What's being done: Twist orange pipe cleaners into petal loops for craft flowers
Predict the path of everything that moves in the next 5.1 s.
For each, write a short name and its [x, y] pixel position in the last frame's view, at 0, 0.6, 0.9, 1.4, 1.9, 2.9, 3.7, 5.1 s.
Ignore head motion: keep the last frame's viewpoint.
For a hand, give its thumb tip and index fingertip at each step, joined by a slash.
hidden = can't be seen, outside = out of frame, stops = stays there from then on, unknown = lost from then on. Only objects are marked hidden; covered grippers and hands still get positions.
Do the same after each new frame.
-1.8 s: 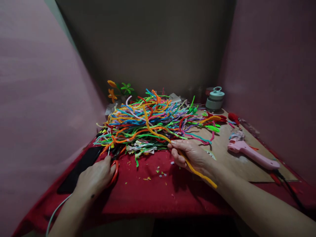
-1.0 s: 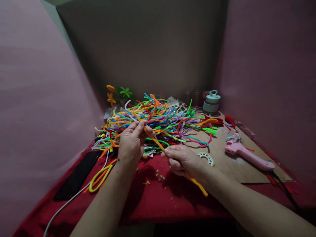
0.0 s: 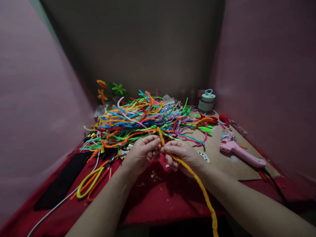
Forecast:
orange pipe cleaner: [194, 174] [158, 153] [136, 146] [126, 144] [117, 121] [149, 120] [151, 118] [148, 127]
left hand: [162, 140]/[163, 143] [145, 130]/[142, 131] [125, 125]/[121, 129] [105, 123]/[100, 128] [154, 143]/[157, 138] [157, 141]/[156, 145] [156, 141]/[156, 146] [97, 181]/[97, 176]
right hand: [164, 148]/[164, 153] [161, 156]/[157, 162] [154, 165]/[153, 175] [157, 164]/[154, 169] [163, 152]/[156, 157] [162, 165]/[155, 163] [160, 163]/[160, 162] [164, 156]/[164, 153]

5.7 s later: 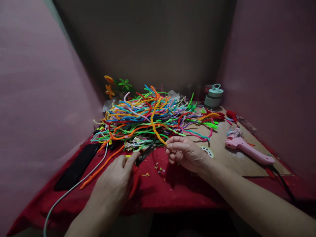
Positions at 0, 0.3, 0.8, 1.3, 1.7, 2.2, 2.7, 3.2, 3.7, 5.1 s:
scissors with yellow and red handles: [135, 165] [141, 160] [140, 157] [141, 155] [143, 158] [147, 162] [147, 162] [146, 161] [109, 164] [120, 157]
left hand: [128, 169]/[136, 154] [132, 164]/[142, 149] [129, 163]/[140, 148] [130, 162]/[141, 147] [134, 164]/[145, 150] [139, 169]/[150, 156] [138, 169]/[149, 156] [138, 165]/[145, 156] [115, 162]/[112, 159] [120, 154]/[117, 158]

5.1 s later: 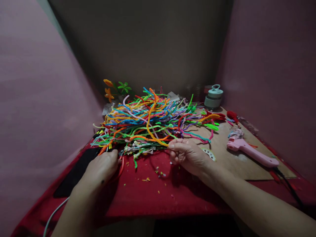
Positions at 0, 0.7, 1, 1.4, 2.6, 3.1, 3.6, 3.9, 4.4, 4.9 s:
orange pipe cleaner: [148, 124] [146, 112] [141, 114] [136, 128] [128, 141] [149, 147] [148, 148] [148, 134] [153, 137] [153, 132]
scissors with yellow and red handles: [120, 162] [111, 166] stops
left hand: [120, 159]/[117, 163] [162, 133]/[164, 134] [160, 132]/[162, 132] [137, 123]/[140, 123] [104, 124]/[104, 123] [124, 128]/[123, 126] [125, 128]/[124, 127] [134, 125]/[137, 125] [151, 131]/[157, 131] [157, 136]/[159, 132]
right hand: [169, 147]/[170, 149] [165, 157]/[168, 157] [165, 155]/[168, 156] [161, 159]/[166, 159] [168, 153]/[171, 154] [160, 153]/[156, 142] [153, 158]/[142, 160] [150, 136]/[147, 138] [157, 134]/[152, 132] [152, 146]/[151, 148]

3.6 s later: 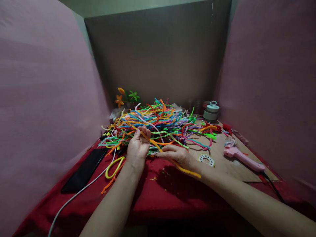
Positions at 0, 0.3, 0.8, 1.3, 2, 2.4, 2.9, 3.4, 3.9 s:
orange pipe cleaner: [159, 149] [161, 136] [164, 140] [164, 135] [157, 129] [159, 129] [157, 128] [160, 127] [156, 129]
left hand: [138, 131]/[139, 129] [151, 127]/[153, 128] [164, 134]/[167, 135] [167, 138]/[168, 136] [165, 135]/[165, 134] [168, 137]/[169, 136] [167, 139]/[167, 138] [168, 139]/[168, 141] [163, 135]/[161, 141]
right hand: [165, 157]/[155, 158] [164, 137]/[159, 140] [168, 137]/[163, 135] [163, 147]/[162, 149] [167, 143]/[167, 143] [168, 144]/[169, 143] [167, 144]/[167, 144] [166, 146]/[165, 146] [164, 149]/[167, 149]

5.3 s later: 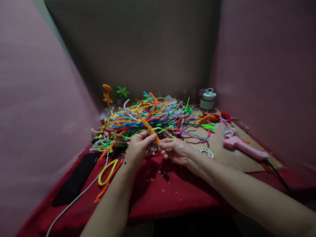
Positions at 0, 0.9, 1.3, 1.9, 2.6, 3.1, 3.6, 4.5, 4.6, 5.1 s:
orange pipe cleaner: [149, 128] [160, 122] [161, 124] [165, 127] [156, 134] [156, 134] [158, 142] [158, 139] [158, 139] [156, 144]
left hand: [157, 135]/[156, 139] [164, 140]/[160, 142] [166, 145]/[165, 148] [168, 145]/[163, 149] [160, 138]/[157, 138] [160, 140]/[162, 137] [157, 144]/[159, 146] [157, 138]/[156, 140] [154, 139]/[153, 135] [157, 146]/[157, 149]
right hand: [159, 146]/[161, 144] [161, 138]/[162, 139] [161, 138]/[160, 137] [163, 136]/[164, 134] [159, 144]/[161, 146] [161, 145]/[163, 147] [162, 148]/[163, 149] [163, 140]/[161, 144] [161, 141]/[160, 145] [160, 147]/[161, 149]

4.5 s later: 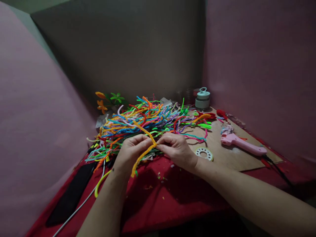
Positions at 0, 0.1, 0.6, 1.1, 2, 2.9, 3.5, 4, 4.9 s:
orange pipe cleaner: [154, 144] [153, 144] [151, 149] [151, 141] [156, 143] [155, 145] [157, 154] [155, 149] [158, 152]
left hand: [152, 143]/[151, 145] [149, 144]/[147, 141] [153, 151]/[153, 154] [152, 144]/[151, 151] [153, 147]/[155, 152] [153, 146]/[152, 152] [153, 149]/[152, 155] [154, 148]/[153, 152] [156, 144]/[155, 146]
right hand: [158, 145]/[157, 149] [156, 146]/[155, 150] [155, 153]/[157, 154] [154, 150]/[154, 152] [156, 147]/[159, 154] [157, 149]/[154, 145] [156, 152]/[158, 151] [156, 152]/[156, 155] [153, 151]/[155, 152]

